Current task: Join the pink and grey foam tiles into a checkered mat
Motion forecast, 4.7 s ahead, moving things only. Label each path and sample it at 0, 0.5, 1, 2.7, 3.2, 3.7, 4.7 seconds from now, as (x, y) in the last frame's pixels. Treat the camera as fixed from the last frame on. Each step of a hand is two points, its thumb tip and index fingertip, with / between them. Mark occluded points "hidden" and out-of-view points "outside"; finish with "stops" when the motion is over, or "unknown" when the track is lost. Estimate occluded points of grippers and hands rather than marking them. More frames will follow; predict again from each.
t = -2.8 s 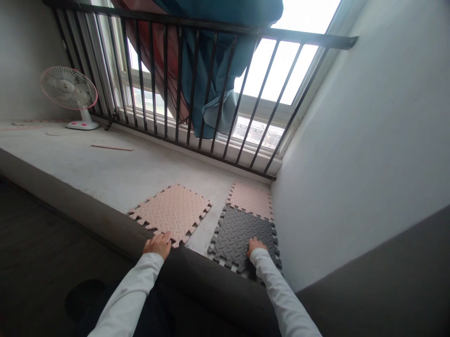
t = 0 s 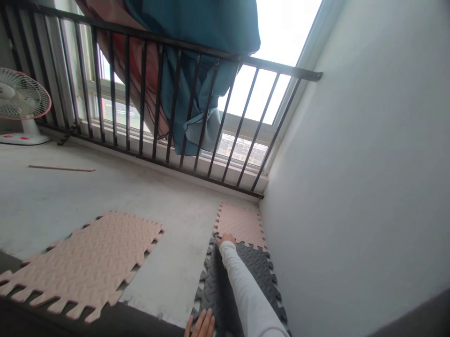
pink foam tile: (240, 224) (237, 213) (231, 199) (84, 278) (65, 273) stops
grey foam tile: (238, 288) (238, 288) (238, 288) (238, 288) (238, 288) (238, 288) (238, 272)

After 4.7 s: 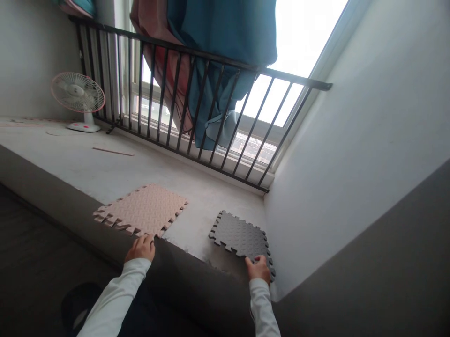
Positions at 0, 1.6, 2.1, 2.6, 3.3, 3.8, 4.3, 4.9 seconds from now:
grey foam tile: (240, 238) (150, 210) (142, 209) (142, 210) (142, 210) (174, 220) (236, 242) (239, 247)
left hand: (150, 242)/(153, 236) (152, 235)/(151, 233) (145, 236)/(146, 231) (146, 249)/(144, 236) (152, 259)/(157, 246) (156, 257)/(163, 247) (173, 255)/(180, 250) (162, 259)/(168, 252)

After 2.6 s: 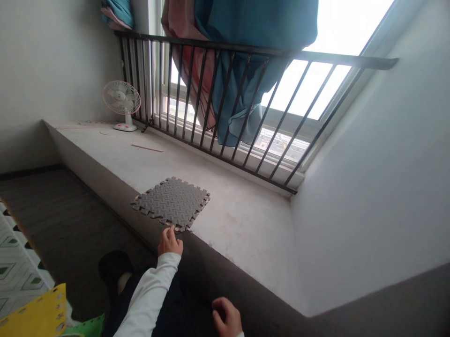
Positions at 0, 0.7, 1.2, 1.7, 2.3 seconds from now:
grey foam tile: (172, 202) (171, 202) (199, 214) (262, 245) (264, 249)
left hand: (175, 238)/(173, 226) (180, 248)/(185, 237) (183, 247)/(190, 239) (198, 248)/(205, 244) (189, 250)/(193, 244)
right hand: (214, 310)/(211, 306) (188, 230)/(190, 222) (231, 240)/(229, 230) (267, 279)/(264, 267) (224, 251)/(224, 242)

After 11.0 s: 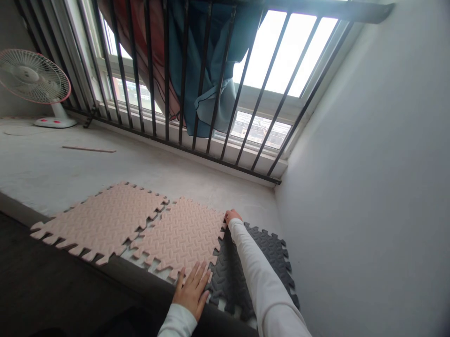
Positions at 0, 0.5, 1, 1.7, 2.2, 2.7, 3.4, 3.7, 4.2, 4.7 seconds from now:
pink foam tile: (106, 218) (106, 218) (106, 218) (106, 218) (106, 218) (105, 218) (251, 247) (254, 243) (254, 225) (255, 210)
grey foam tile: (253, 271) (253, 271) (239, 270) stops
left hand: (204, 288)/(211, 270) (202, 290)/(211, 271) (202, 289)/(210, 271) (203, 288)/(210, 272) (166, 271)/(172, 259) (112, 254)/(107, 253) (242, 293)/(242, 266) (195, 262)/(188, 245) (193, 270)/(187, 248) (193, 271)/(187, 249)
right hand: (226, 218)/(225, 217) (226, 218)/(225, 219) (217, 229)/(223, 217) (206, 249)/(218, 233) (200, 264)/(210, 245) outside/(245, 331) outside/(258, 314) (241, 293)/(254, 269) (234, 239)/(248, 233) (237, 221)/(249, 216)

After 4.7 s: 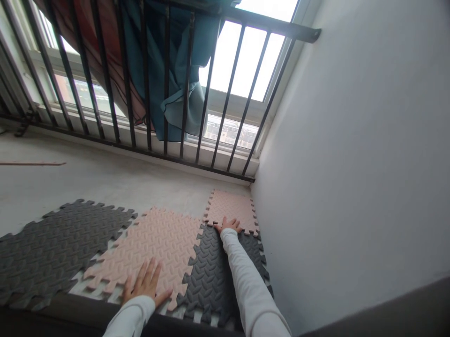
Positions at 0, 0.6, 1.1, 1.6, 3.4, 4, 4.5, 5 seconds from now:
grey foam tile: (60, 248) (60, 248) (60, 248) (60, 248) (56, 245) (179, 197) (185, 197) (185, 197)
left hand: (167, 287)/(160, 264) (166, 287)/(160, 264) (167, 286)/(159, 264) (167, 286)/(159, 264) (54, 281)/(59, 272) (199, 212)/(199, 209) (203, 216)/(203, 213) (204, 217)/(204, 214)
right hand: (214, 224)/(226, 217) (214, 223)/(225, 216) (211, 224)/(218, 218) (213, 223)/(227, 218) (227, 244)/(239, 227) stops

